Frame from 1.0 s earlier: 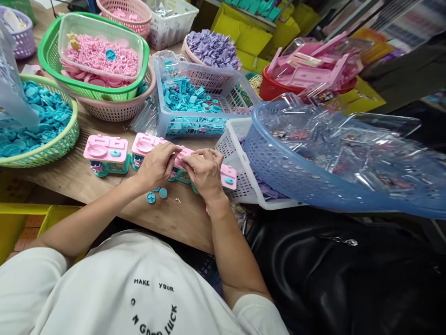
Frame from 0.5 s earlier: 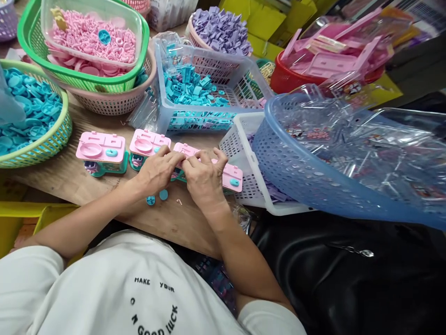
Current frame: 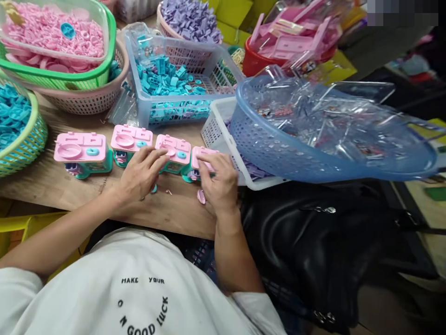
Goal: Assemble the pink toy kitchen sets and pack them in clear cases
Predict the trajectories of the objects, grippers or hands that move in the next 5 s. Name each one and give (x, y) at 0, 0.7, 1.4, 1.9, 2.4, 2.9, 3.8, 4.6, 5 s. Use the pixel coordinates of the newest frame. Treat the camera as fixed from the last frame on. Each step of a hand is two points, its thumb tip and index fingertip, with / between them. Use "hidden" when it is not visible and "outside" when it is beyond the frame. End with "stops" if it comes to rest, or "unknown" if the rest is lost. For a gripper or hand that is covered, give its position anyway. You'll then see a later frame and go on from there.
small pink toy pan: (201, 196) (158, 181) (154, 186) (164, 188) (165, 190) (170, 188) (173, 189) (210, 151) (207, 157)
left hand: (159, 168)/(171, 160) (163, 184)/(158, 186) (167, 191)/(161, 185) (181, 187)/(171, 190) (169, 185)/(165, 191) (170, 185)/(169, 185) (169, 188)/(174, 183) (205, 148)/(209, 147) (194, 158)/(206, 155)
right hand: (194, 162)/(188, 160) (170, 186)/(163, 182) (168, 186)/(168, 188) (177, 188)/(172, 186) (175, 189)/(174, 190) (177, 188)/(175, 190) (177, 183)/(174, 186) (211, 156)/(206, 158) (209, 156)/(203, 158)

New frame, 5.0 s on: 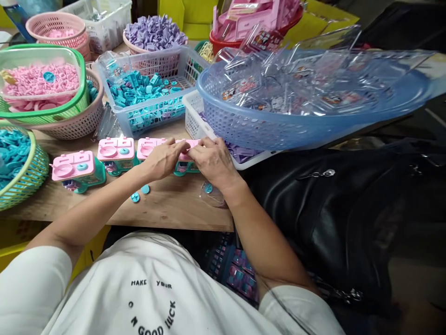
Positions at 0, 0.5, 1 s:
pink and teal toy kitchen: (188, 155) (191, 154) (184, 170)
small pink toy pan: (180, 153) (180, 159) (179, 165)
left hand: (174, 157)/(186, 152) (182, 160)/(187, 158) (142, 195)/(149, 190)
right hand: (187, 153)/(184, 155) (189, 159)/(186, 160) (182, 169)/(178, 169)

